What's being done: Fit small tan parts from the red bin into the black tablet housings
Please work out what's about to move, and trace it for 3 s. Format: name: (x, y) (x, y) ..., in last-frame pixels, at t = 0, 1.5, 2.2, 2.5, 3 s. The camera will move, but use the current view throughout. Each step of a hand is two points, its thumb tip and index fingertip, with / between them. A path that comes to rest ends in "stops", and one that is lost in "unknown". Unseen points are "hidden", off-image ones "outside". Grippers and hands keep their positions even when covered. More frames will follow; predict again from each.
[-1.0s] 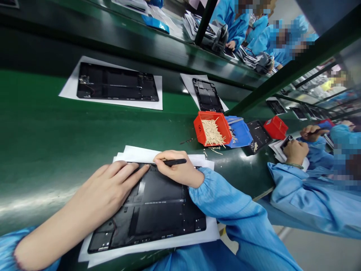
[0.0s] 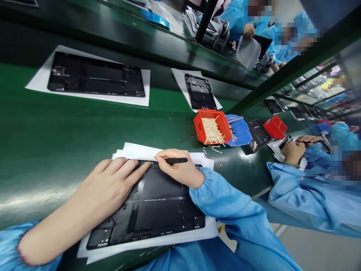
black tweezers: (174, 160) (169, 170) (163, 165) stops
left hand: (130, 178)/(150, 164) (133, 172)/(137, 159) (131, 162)/(137, 165) (131, 161)/(136, 166) (132, 161)/(138, 163)
right hand: (156, 158)/(153, 162) (148, 169)/(148, 172) (143, 164)/(143, 168) (144, 166)/(145, 169) (143, 164)/(140, 166)

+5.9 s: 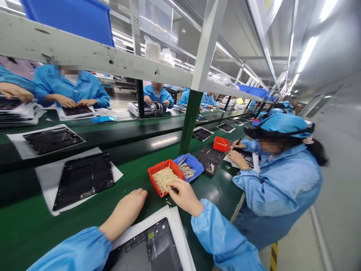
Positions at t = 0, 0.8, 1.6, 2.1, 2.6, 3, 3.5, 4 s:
black tweezers: (174, 189) (178, 185) (183, 179) (178, 185) (181, 181) (175, 189) (180, 179) (159, 205)
small tan strip part: hidden (164, 191) (172, 180) (171, 182) (171, 185) (167, 183) hidden hidden
left hand: (145, 197)/(145, 203) (164, 188)/(162, 188) (172, 180)/(170, 180) (171, 183)/(171, 185) (171, 190)/(164, 198) (171, 183)/(166, 192) (155, 209)/(151, 219) outside
right hand: (169, 189)/(164, 189) (164, 188)/(165, 194) (171, 179)/(173, 186) (172, 183)/(169, 186) (172, 179)/(174, 185) (169, 186)/(165, 187) (172, 178)/(176, 183) (145, 202)/(144, 211)

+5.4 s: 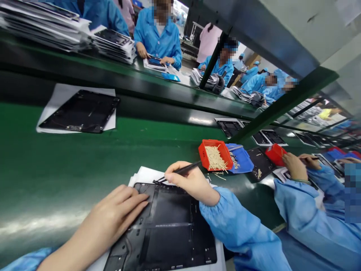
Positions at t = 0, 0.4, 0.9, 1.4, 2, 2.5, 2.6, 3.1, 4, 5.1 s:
black tweezers: (182, 170) (172, 175) (166, 180) (166, 181) (167, 184) (178, 180) (178, 179) (179, 177) (177, 174) (177, 180)
left hand: (145, 202)/(149, 196) (139, 206)/(146, 198) (139, 204)/(147, 197) (137, 203)/(149, 190) (133, 203)/(148, 188) (137, 203)/(149, 190) (134, 206)/(150, 193) (134, 207)/(150, 193) (138, 205)/(155, 189) (145, 202)/(157, 188)
right hand: (160, 176)/(165, 178) (155, 180)/(157, 183) (149, 184)/(150, 187) (149, 184)/(149, 187) (150, 184)/(150, 189) (160, 180)/(161, 186) (162, 181)/(161, 186) (162, 179)/(161, 184) (163, 178)/(162, 183) (163, 180)/(161, 186)

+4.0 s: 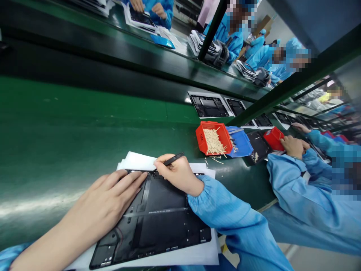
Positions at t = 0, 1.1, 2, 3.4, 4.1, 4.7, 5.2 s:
black tweezers: (171, 160) (171, 166) (177, 162) (176, 167) (178, 171) (174, 175) (174, 174)
left hand: (127, 192)/(146, 175) (135, 189)/(148, 175) (137, 189)/(151, 173) (137, 189)/(153, 173) (136, 188)/(151, 174) (137, 190)/(144, 179) (137, 178)/(144, 168)
right hand: (155, 164)/(154, 169) (154, 167)/(153, 172) (159, 166)/(161, 171) (162, 166)/(158, 172) (163, 168)/(161, 173) (154, 174)/(154, 177) (151, 174)/(150, 178)

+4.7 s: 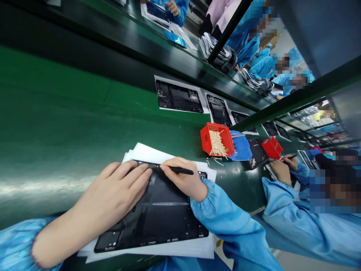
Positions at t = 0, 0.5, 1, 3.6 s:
black tweezers: (179, 170) (180, 169) (174, 169) (261, 167)
left hand: (144, 180)/(150, 172) (145, 169)/(150, 161) (144, 164)/(149, 168) unknown
right hand: (161, 167)/(160, 170) (159, 167)/(157, 171) (156, 167)/(155, 170) (257, 158)/(245, 162)

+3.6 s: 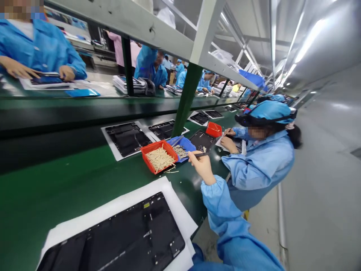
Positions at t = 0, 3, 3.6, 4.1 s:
black tweezers: (197, 155) (174, 146) (187, 141) (193, 140)
right hand: (188, 151)/(188, 159) (174, 149)/(176, 149) (180, 143)/(181, 147) (184, 139)/(186, 144)

